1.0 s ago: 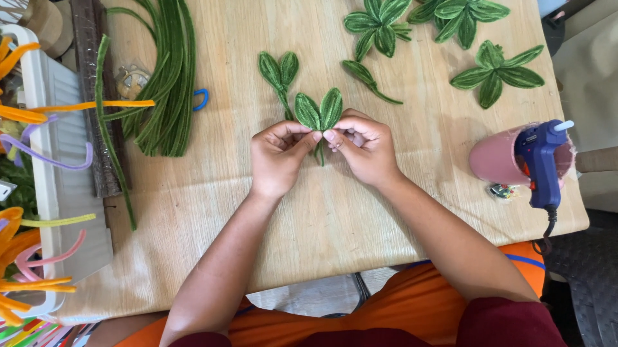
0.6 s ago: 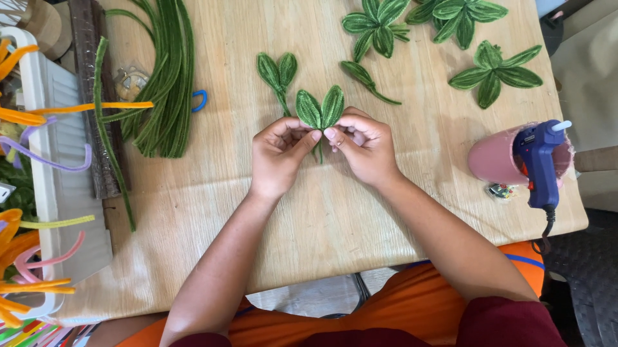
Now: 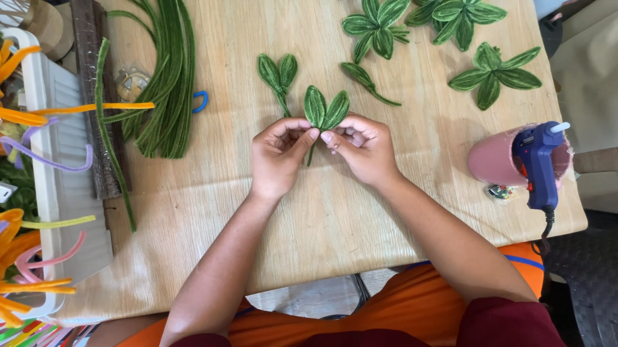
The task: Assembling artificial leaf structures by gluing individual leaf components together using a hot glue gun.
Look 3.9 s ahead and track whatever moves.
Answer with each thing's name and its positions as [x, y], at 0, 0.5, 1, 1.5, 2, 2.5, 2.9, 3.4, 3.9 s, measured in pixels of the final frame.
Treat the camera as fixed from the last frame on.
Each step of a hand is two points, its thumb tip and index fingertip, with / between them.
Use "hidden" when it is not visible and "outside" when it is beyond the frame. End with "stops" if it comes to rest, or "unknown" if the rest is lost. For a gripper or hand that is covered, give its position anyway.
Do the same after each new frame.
green pipe-cleaner leaf sprig: [323, 116] [323, 116] [336, 104] [311, 65] [309, 67] [309, 67] [303, 69] [290, 33] [278, 18]
green pipe-cleaner leaf sprig: [278, 78] [278, 78] [278, 78] [278, 74] [258, 71] [258, 70] [251, 74] [255, 40] [248, 25]
single green pipe-cleaner leaf: [364, 79] [364, 79] [364, 79] [363, 80] [362, 81] [388, 75] [377, 75] [383, 75] [367, 70]
left hand: [318, 131]/[312, 124] [318, 133]/[312, 127] [283, 118]/[284, 125] [305, 134]/[290, 89] [308, 128]/[283, 82] [295, 118]/[275, 82] [318, 134]/[315, 89] [327, 87]/[294, 45] [322, 123]/[311, 85]
right hand: [326, 135]/[327, 129] [327, 134]/[328, 129] [338, 122]/[341, 118] [309, 77]/[313, 82] [363, 115]/[371, 110] [358, 120]/[388, 88] [357, 122]/[367, 89] [360, 123]/[372, 88] [351, 118]/[369, 83]

